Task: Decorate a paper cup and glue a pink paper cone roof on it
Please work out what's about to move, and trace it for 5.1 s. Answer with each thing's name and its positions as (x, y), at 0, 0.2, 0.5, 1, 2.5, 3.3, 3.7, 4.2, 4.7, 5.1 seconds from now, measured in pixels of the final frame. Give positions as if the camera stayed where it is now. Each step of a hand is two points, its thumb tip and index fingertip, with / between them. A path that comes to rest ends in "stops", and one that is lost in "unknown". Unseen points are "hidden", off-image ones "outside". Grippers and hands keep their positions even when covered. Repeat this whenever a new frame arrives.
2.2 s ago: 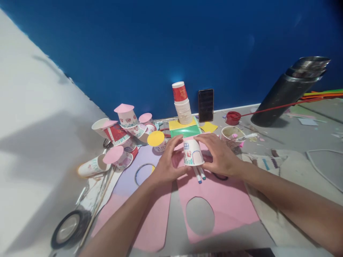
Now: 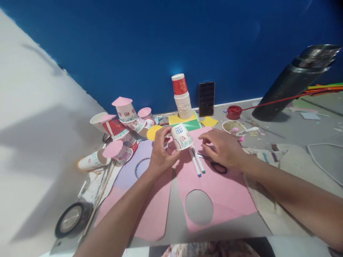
white paper cup with drawn door, windows and flowers: (182, 137) (180, 136) (181, 137) (182, 137) (181, 139) (183, 141) (187, 145) (179, 136) (183, 140) (184, 142)
white marker with teal end: (199, 161) (199, 161) (199, 161) (199, 161) (207, 163) (214, 140) (217, 143) (201, 157) (200, 160) (199, 164)
white marker with blue end: (195, 163) (195, 163) (195, 163) (195, 163) (195, 163) (195, 163) (195, 163) (195, 163) (190, 169) (187, 168)
left hand: (180, 148)/(175, 128) (178, 149)/(172, 128) (180, 150)/(173, 129) (184, 148)/(175, 130) (182, 148)/(174, 134) (188, 151)/(178, 134) (190, 156)/(183, 136) (184, 148)/(171, 130) (187, 151)/(176, 131) (189, 154)/(180, 134)
right hand: (202, 146)/(198, 141) (200, 157)/(195, 157) (200, 165)/(193, 166) (199, 154)/(199, 158) (202, 159)/(203, 162) (210, 137)/(211, 145) (212, 137)/(214, 148) (206, 152)/(201, 156) (197, 166)/(196, 168) (206, 154)/(208, 160)

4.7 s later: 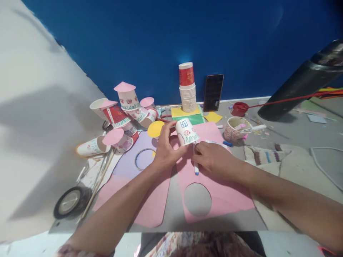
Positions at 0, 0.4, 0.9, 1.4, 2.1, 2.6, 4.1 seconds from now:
white paper cup with drawn door, windows and flowers: (186, 132) (188, 135) (190, 142) (192, 144) stops
white marker with blue end: (196, 161) (219, 148) (221, 152) (216, 154) (218, 154) (221, 153) (228, 148)
left hand: (190, 144)/(179, 123) (191, 147)/(183, 125) (197, 155)/(192, 131) (196, 156)/(193, 132) (196, 156)/(192, 134) (197, 156)/(192, 134) (192, 155)/(191, 133)
right hand: (198, 160)/(196, 161) (210, 147)/(213, 154) (209, 154)/(209, 155) (206, 156)/(205, 159) (207, 156)/(206, 160) (210, 154)/(209, 158) (215, 150)/(215, 154)

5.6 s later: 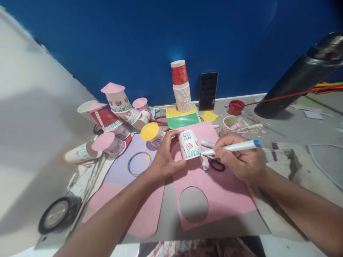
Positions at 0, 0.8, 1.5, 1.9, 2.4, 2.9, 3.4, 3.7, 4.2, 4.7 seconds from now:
white marker with blue end: (232, 148) (235, 144) (211, 142) (230, 151) (222, 161) (226, 159) (230, 154) (230, 153) (233, 153) (235, 151)
left hand: (185, 160)/(183, 135) (188, 158)/(181, 134) (195, 169)/(189, 132) (189, 163)/(190, 135) (192, 164)/(190, 138) (192, 163)/(189, 138) (191, 162)/(188, 137) (191, 163)/(188, 137) (191, 162)/(187, 137) (189, 163)/(185, 137)
right hand: (216, 148)/(216, 155) (219, 144)/(218, 148) (199, 162)/(199, 132) (211, 155)/(205, 143) (206, 164)/(202, 167) (209, 160)/(206, 164) (214, 155)/(210, 158) (213, 155)/(211, 159) (215, 154)/(213, 157) (218, 151)/(215, 156)

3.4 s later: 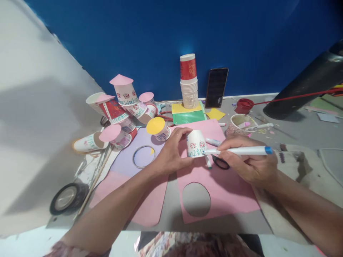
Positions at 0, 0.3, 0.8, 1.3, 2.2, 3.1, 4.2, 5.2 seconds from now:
white marker with blue end: (238, 151) (239, 151) (242, 150) (245, 149) (243, 147) (250, 144) (222, 136) (239, 156)
right hand: (221, 151)/(218, 154) (220, 151)/(217, 155) (223, 150)/(220, 153) (226, 147)/(223, 153) (227, 147)/(224, 154) (230, 143)/(227, 148) (207, 162)/(210, 125) (220, 156)/(215, 159)

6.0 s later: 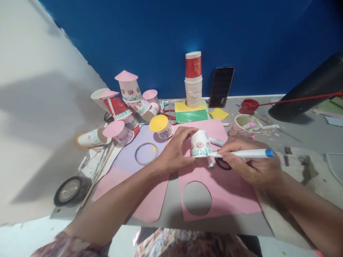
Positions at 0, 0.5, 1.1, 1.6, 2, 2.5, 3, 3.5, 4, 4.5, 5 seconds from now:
white paper cup with drawn door, windows and flowers: (201, 143) (201, 142) (201, 141) (202, 140) (202, 141) (202, 141) (202, 139) (201, 142) (204, 141) (201, 142) (195, 136)
white marker with blue end: (241, 153) (244, 151) (256, 148) (259, 147) (256, 147) (258, 146) (267, 140) (275, 134) (226, 136) (219, 136) (231, 141)
left hand: (196, 159)/(201, 131) (197, 159)/(199, 132) (198, 158)/(197, 131) (199, 158)/(197, 130) (201, 158)/(197, 130) (201, 158)/(197, 130) (201, 156)/(195, 128) (199, 157)/(196, 128) (202, 159)/(199, 127) (198, 153)/(197, 127) (198, 148)/(194, 122)
right hand: (223, 153)/(221, 160) (226, 150)/(223, 158) (234, 145)/(229, 154) (234, 145)/(230, 153) (234, 144)/(229, 151) (237, 143)/(233, 151) (242, 139)/(239, 147) (249, 133)/(242, 134) (210, 157)/(212, 123) (213, 148)/(209, 127) (221, 141)/(214, 134)

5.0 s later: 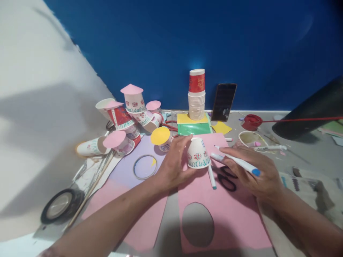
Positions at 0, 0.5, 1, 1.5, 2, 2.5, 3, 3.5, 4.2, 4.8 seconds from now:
white paper cup with drawn door, windows and flowers: (198, 153) (197, 154) (197, 154) (194, 150) (197, 153) (194, 151) (195, 159) (196, 158) (191, 160) (191, 160)
white marker with blue end: (237, 161) (220, 156) (217, 157) (212, 159) stops
paper cup with yellow roof: (162, 138) (162, 138) (162, 138) (162, 138) (162, 138) (162, 138) (162, 138) (162, 138) (163, 140) (145, 136)
left hand: (201, 166)/(197, 138) (197, 167)/(195, 142) (202, 167)/(196, 141) (200, 164)/(191, 138) (199, 163)/(195, 139) (196, 164)/(198, 147) (200, 167)/(194, 141) (206, 165)/(200, 145) (169, 152)/(148, 126) (146, 142)/(118, 116)
right hand: (225, 160)/(219, 152) (216, 160)/(209, 149) (225, 167)/(209, 151) (219, 161)/(213, 162) (216, 159)/(215, 150) (217, 162)/(212, 160) (219, 162)/(213, 162) (215, 168)/(209, 170) (214, 168)/(210, 172) (212, 171)/(207, 174)

